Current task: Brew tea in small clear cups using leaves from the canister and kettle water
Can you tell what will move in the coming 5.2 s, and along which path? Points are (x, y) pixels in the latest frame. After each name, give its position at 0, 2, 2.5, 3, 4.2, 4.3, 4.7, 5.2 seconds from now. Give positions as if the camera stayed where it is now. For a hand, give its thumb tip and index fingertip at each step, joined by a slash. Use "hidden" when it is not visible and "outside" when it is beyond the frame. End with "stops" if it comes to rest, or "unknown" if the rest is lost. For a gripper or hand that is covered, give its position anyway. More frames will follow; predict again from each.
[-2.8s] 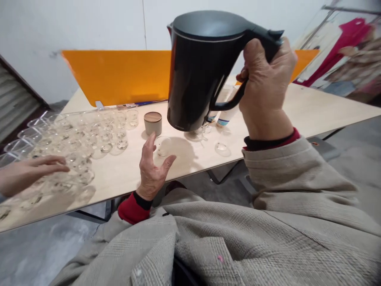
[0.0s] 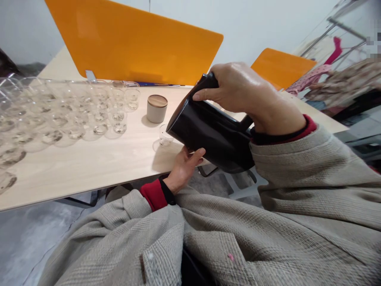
black electric kettle: (211, 131) (210, 35) (182, 77) (186, 82) stops
left hand: (206, 146)/(201, 143) (153, 149)/(150, 142) (153, 150)/(151, 144) (154, 149)/(151, 143) (154, 144)/(150, 133) (155, 145)/(150, 134) stops
right hand: (194, 97)/(212, 90) (248, 17)/(242, 23) (198, 55)/(199, 61) (216, 59)/(217, 65) (173, 141)/(172, 130) stops

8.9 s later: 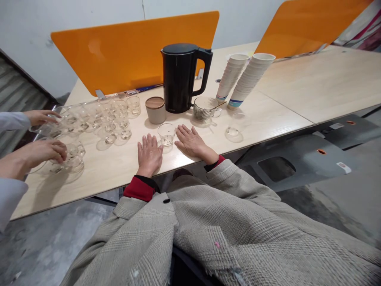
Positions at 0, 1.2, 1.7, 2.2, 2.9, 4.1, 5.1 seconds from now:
thin metal spoon: (217, 106) (217, 106) (216, 106) (218, 95) (169, 133) (171, 128) (169, 135)
right hand: (176, 142)/(175, 129) (175, 142)/(175, 129) (221, 105)/(230, 95) (238, 85)/(231, 93) (172, 121)/(173, 128) (178, 117)/(176, 122) (172, 125)/(173, 131)

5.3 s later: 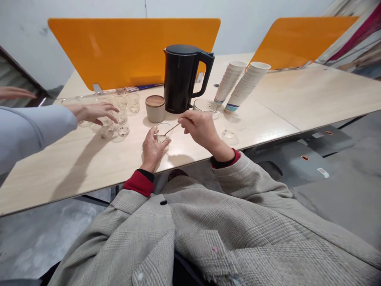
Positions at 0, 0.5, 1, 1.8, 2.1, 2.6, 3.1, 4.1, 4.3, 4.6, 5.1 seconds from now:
thin metal spoon: (171, 130) (213, 107) (210, 111) stops
left hand: (168, 140)/(159, 129) (164, 142)/(156, 129) (161, 142)/(155, 130) (157, 145)/(154, 135) (158, 145)/(155, 136) (157, 145)/(153, 136) stops
right hand: (178, 118)/(179, 126) (224, 100)/(218, 104) (216, 104)/(212, 107) (173, 144)/(174, 133) (172, 144)/(173, 133) (175, 142)/(177, 130) stops

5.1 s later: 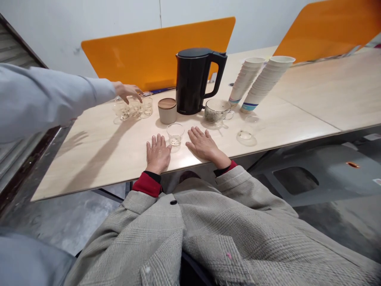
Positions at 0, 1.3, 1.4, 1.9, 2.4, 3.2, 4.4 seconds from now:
small clear cup: (175, 135) (175, 135) (175, 135) (175, 135) (175, 135) (173, 137) (88, 118)
right hand: (187, 143)/(189, 131) (187, 143)/(188, 131) (187, 143)/(188, 131) (187, 143)/(188, 132) (187, 143)/(188, 132) (168, 141)/(176, 128) (82, 120)/(85, 113)

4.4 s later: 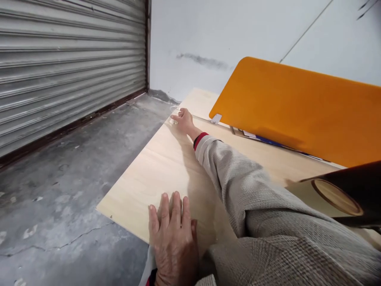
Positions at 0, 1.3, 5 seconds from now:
left hand: (186, 219)/(189, 198) (186, 214)/(184, 196) (190, 204)/(178, 197)
right hand: (170, 116)/(175, 110) (177, 142)/(186, 127) (324, 270)/(335, 231)

